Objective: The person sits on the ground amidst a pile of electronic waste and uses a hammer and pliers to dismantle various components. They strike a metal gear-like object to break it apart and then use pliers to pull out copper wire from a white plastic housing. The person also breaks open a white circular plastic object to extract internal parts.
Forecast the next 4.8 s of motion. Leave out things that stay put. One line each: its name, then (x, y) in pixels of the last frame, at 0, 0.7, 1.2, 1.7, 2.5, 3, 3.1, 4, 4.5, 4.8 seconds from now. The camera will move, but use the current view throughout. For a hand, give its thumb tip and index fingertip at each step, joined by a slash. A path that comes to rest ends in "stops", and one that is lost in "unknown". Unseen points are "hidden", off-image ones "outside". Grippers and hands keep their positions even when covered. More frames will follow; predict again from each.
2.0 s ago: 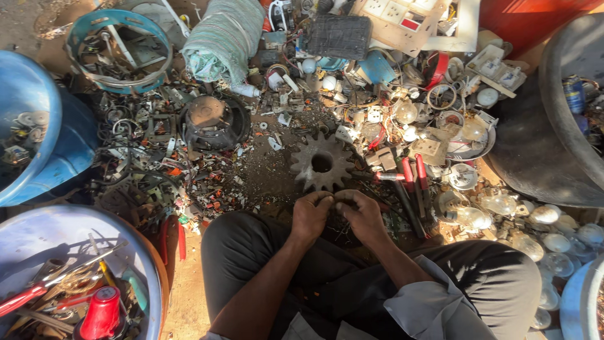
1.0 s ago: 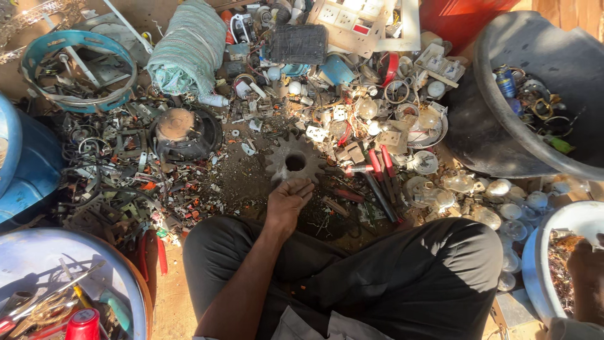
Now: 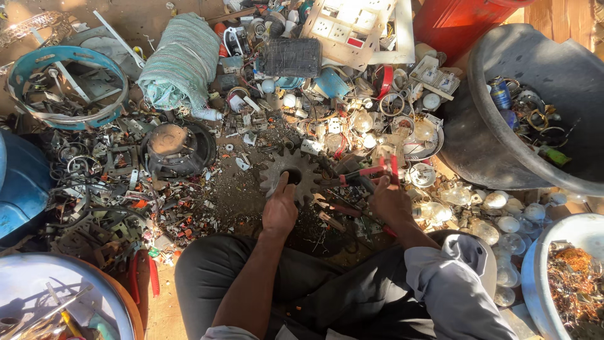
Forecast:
steel hammer with dark handle: (372, 188) (395, 175) (348, 183) (312, 198) (305, 199) (303, 204) (305, 199) (303, 207) stops
left hand: (289, 203)/(291, 186) (297, 199)/(299, 187) (270, 195)/(270, 189) (276, 196)/(275, 191) (239, 190)/(246, 193) (238, 190)/(242, 193) (238, 189)/(242, 192) (244, 190)/(251, 193) (265, 192)/(264, 188) (264, 192)/(263, 189)
right hand: (377, 196)/(386, 187) (382, 195)/(383, 195) (345, 213)/(343, 209) (320, 222)/(327, 226) (315, 217)/(326, 221) (311, 218)/(326, 223) (315, 216)/(326, 220) (314, 221)/(328, 219) stops

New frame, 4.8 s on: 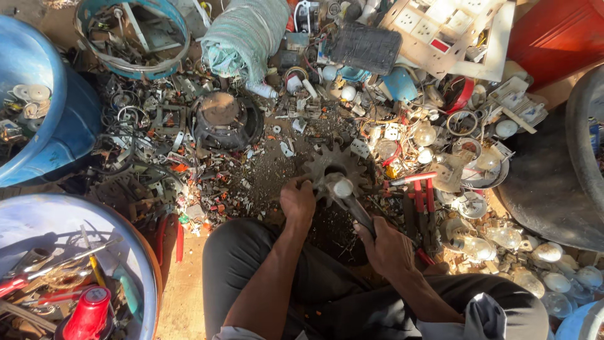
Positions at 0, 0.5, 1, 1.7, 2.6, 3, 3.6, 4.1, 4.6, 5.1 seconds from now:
steel hammer with dark handle: (356, 209) (358, 202) (361, 198) (361, 200) (359, 201) (356, 205) (363, 199) (374, 202) stops
small dark metal component: (312, 185) (318, 185) (323, 186) (324, 186) (324, 187) (323, 187) (321, 185) (324, 181) (338, 195) (354, 210)
left hand: (307, 180)/(306, 177) (316, 184)/(314, 177) (324, 189)/(323, 184) (325, 189)/(325, 186) (323, 186)/(325, 182) (322, 187)/(323, 183) (320, 184)/(322, 182) (326, 183)/(327, 182) (327, 189)/(326, 180) (335, 197)/(331, 196)
right hand: (360, 227)/(373, 225) (360, 220)/(370, 231) (363, 218)/(366, 231) (362, 219)/(367, 236) (359, 220)/(367, 231) (356, 223)/(368, 233) (363, 216)/(366, 232) (374, 209)/(363, 223) (370, 212)/(366, 230) (362, 226)/(381, 223)

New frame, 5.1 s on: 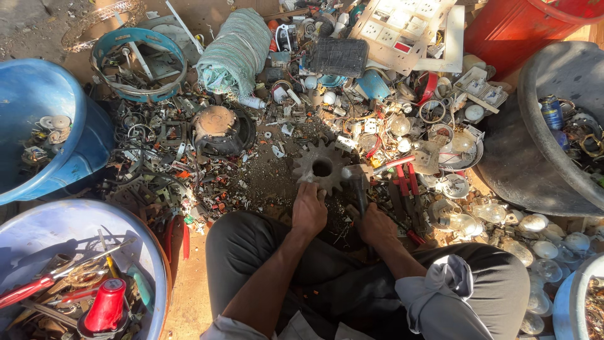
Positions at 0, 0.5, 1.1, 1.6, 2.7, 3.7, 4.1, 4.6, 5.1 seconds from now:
small dark metal component: (340, 201) (357, 214) hidden hidden hidden hidden hidden hidden hidden
white plastic switch housing: (287, 129) (287, 129) (287, 129) (287, 129) (287, 129) (287, 129) (287, 129) (293, 140) (300, 152)
flat white plastic fragment: (277, 150) (277, 150) (277, 150) hidden (206, 168) hidden hidden hidden hidden
left hand: (322, 190)/(318, 190) (353, 221)/(355, 212) (286, 191)/(288, 191) (292, 151)/(281, 131) (193, 172)/(200, 164) (291, 170)/(288, 171) (315, 159)/(313, 160) (287, 136)/(294, 124) (298, 154)/(298, 146)
right hand: (351, 218)/(370, 214) (364, 209)/(354, 211) (524, 256)/(524, 249) (451, 229)/(449, 210) (412, 224)/(406, 211) (382, 207)/(375, 199) (486, 208)/(476, 202) (514, 243)/(524, 232) (351, 206)/(365, 196)

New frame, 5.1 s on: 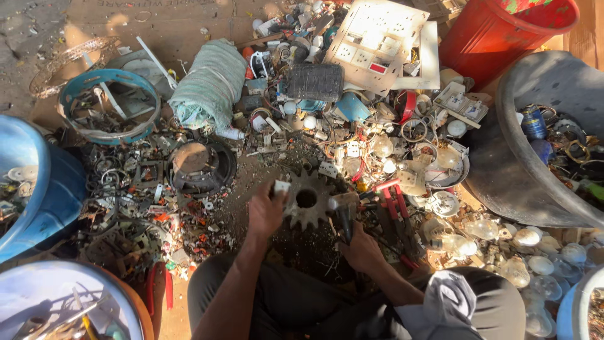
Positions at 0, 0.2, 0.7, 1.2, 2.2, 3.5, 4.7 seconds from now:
steel hammer with dark handle: (346, 227) (348, 222) (328, 224) (339, 223) (341, 263) stops
white plastic switch housing: (281, 188) (302, 211) (304, 215) (303, 213) (318, 239) outside hidden
left hand: (279, 190)/(279, 181) (300, 216)/(300, 207) (305, 220)/(298, 193) (303, 221)/(290, 189) (321, 238)/(326, 230) (501, 331)/(507, 323) (331, 224)/(337, 222)
right hand: (339, 238)/(353, 225) (345, 229)/(350, 228) (323, 229)/(337, 236) (330, 230)/(339, 234) (329, 245)/(327, 238) (343, 232)/(338, 228) (338, 227)/(332, 227)

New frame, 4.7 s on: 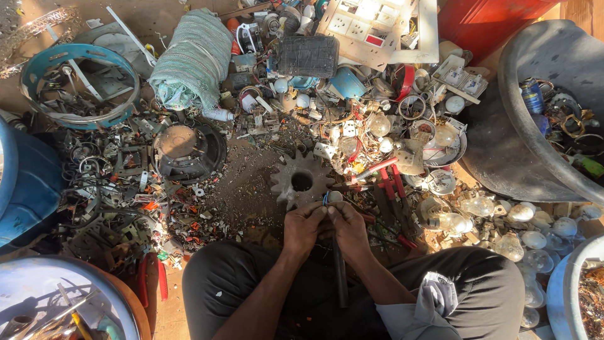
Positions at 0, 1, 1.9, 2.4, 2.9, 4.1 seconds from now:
steel hammer with dark handle: (338, 244) (337, 243) (339, 228) (310, 216) (309, 211) (304, 222)
small metal terminal with blue wire: (326, 200) (323, 202) (286, 197) (276, 199) (275, 201) hidden
left hand: (324, 207)/(330, 204) (323, 210)/(324, 208) (290, 200)/(292, 200) (282, 200)/(281, 202) (280, 202)/(275, 200) (280, 201)/(276, 203)
right hand: (331, 209)/(325, 209) (332, 208)/(330, 208) (330, 235)/(339, 219) (306, 223)/(312, 196) (307, 216)/(310, 190) (305, 229)/(307, 201)

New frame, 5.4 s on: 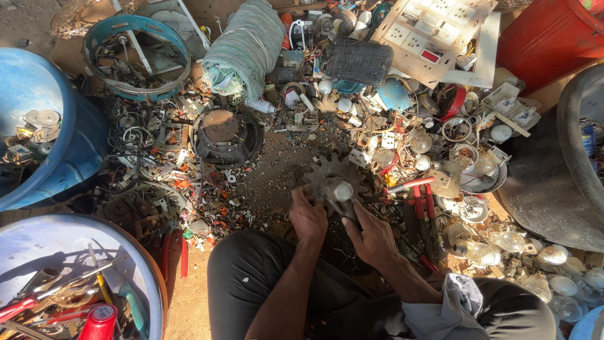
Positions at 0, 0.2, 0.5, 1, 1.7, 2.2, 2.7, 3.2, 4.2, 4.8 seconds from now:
steel hammer with dark handle: (349, 212) (340, 209) (344, 210) (342, 205) (351, 208) (367, 238) (370, 257) (368, 258) (360, 246) (358, 246)
small metal terminal with blue wire: hidden hidden hidden hidden hidden (316, 198) (358, 232) (315, 212) hidden hidden
left hand: (316, 200)/(307, 189) (317, 200)/(306, 189) (317, 201)/(306, 189) (316, 203)/(309, 189) (316, 202)/(306, 190) (319, 201)/(313, 190) (358, 232)/(357, 216) (310, 197)/(309, 195) (295, 168)/(291, 188) (316, 172)/(321, 168)
right hand: (344, 221)/(350, 196) (341, 219)/(348, 197) (342, 220)/(351, 198) (340, 215)/(346, 199) (347, 220)/(353, 199) (356, 236)/(359, 239) (369, 237)/(365, 235) (369, 254)/(361, 251) (367, 250)/(374, 230) (351, 253)/(365, 250)

